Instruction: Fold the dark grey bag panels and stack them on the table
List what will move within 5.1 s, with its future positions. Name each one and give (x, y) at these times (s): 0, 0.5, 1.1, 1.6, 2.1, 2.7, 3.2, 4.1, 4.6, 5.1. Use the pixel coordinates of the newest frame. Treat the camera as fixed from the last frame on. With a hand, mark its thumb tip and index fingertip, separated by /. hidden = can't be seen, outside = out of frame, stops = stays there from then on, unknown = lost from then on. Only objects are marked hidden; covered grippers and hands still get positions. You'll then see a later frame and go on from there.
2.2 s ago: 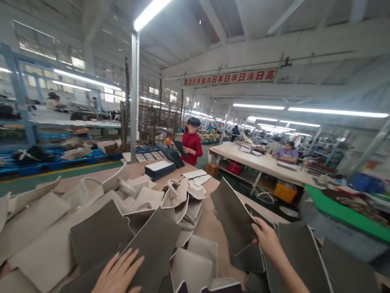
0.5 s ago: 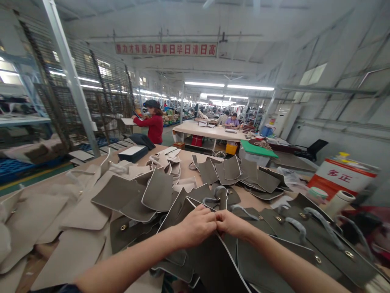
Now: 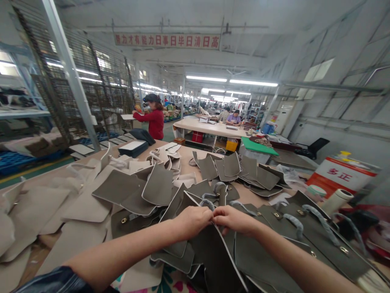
dark grey bag panel: (212, 248) (214, 249) (209, 239) (221, 222) (216, 224) (208, 228) (190, 201) (156, 189) (161, 195) (174, 208)
dark grey bag panel: hidden hidden hidden hidden hidden (206, 162) (206, 162) (201, 161) (197, 155) (210, 182)
left hand: (211, 223)/(210, 221) (213, 235)/(213, 236) (207, 219)/(207, 219) (194, 207)/(198, 207) (208, 202)/(208, 205) (209, 202)/(209, 204) (176, 172)/(175, 178) unknown
right hand: (215, 221)/(212, 225) (225, 213)/(224, 218) (222, 228)/(220, 226) (237, 200)/(239, 204) (229, 197)/(230, 199) (220, 197)/(223, 201) (222, 164)/(220, 165) (197, 161)/(196, 163) (204, 150)/(203, 153) (207, 192)/(201, 194)

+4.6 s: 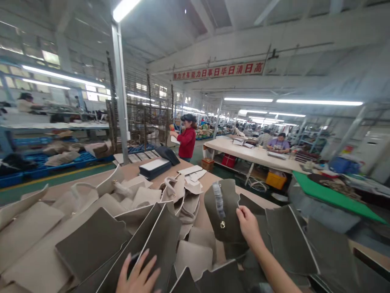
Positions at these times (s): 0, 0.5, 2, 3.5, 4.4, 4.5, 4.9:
dark grey bag panel: (142, 290) outside outside hidden hidden hidden hidden
dark grey bag panel: (224, 212) outside hidden hidden hidden hidden hidden

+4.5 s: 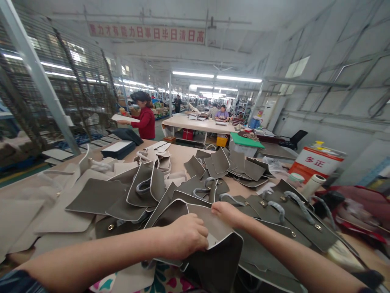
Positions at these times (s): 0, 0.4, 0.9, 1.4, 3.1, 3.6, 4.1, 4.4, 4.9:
dark grey bag panel: (210, 252) (196, 245) (201, 224) (201, 221) (185, 215) (160, 187) (160, 182) (156, 223) (156, 223)
dark grey bag panel: hidden hidden (193, 167) (193, 167) (193, 167) (193, 167) (193, 164) (192, 153) (200, 202)
left hand: (204, 250)/(200, 252) (197, 227)/(199, 227) (174, 204)/(179, 198) (184, 204)/(187, 204) (175, 206)/(171, 210) (153, 179)/(157, 172) (170, 184)/(171, 179) (180, 173)/(176, 165) (185, 190)/(187, 187)
right hand: (212, 212)/(213, 217) (210, 225)/(208, 221) (219, 201)/(221, 204) (217, 199)/(219, 202) (210, 191)/(216, 197) (209, 167)/(208, 168) (198, 162)/(198, 163) (204, 155)/(202, 154) (211, 173)/(206, 178)

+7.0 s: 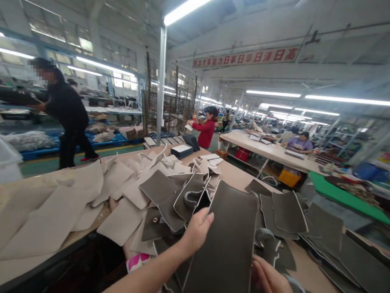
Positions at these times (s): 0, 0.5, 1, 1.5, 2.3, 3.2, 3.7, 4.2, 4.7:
dark grey bag panel: (225, 244) (190, 208) (169, 187) stops
dark grey bag panel: (289, 212) (289, 212) (280, 209) (249, 252) (240, 272) (207, 201) (198, 181) (195, 182) (195, 182)
dark grey bag panel: hidden (278, 215) (278, 215) (278, 215) (278, 215) (278, 210) (304, 206) (266, 286) outside
right hand: (255, 268)/(249, 264) (299, 220)/(299, 217) (298, 209)/(294, 205) outside/(293, 276) outside (286, 217)/(286, 219) (334, 227)/(329, 219) outside outside

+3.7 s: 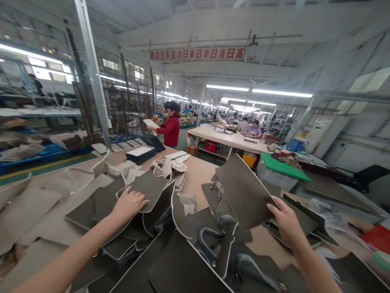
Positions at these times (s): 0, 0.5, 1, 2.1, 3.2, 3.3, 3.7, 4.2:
dark grey bag panel: (245, 191) outside outside outside outside outside outside outside
left hand: (148, 199)/(144, 202) (170, 277)/(179, 258) outside outside outside outside outside outside
right hand: (267, 204)/(264, 196) outside outside outside outside outside outside outside

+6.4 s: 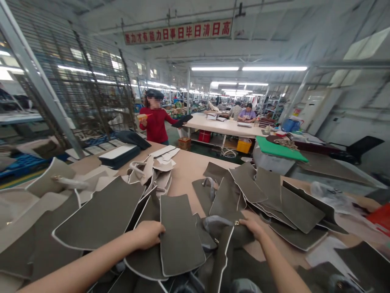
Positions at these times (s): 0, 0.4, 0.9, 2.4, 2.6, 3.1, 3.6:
dark grey bag panel: (229, 232) (227, 222) hidden (125, 223) (117, 230) (71, 273) (71, 273)
dark grey bag panel: (227, 199) (227, 199) (227, 199) (221, 196) (220, 186) outside outside
left hand: (158, 242)/(166, 237) (181, 248)/(190, 235) unknown
right hand: (240, 211)/(239, 212) (245, 251)/(231, 234) outside (223, 201)/(222, 203) (226, 195)/(225, 197) unknown

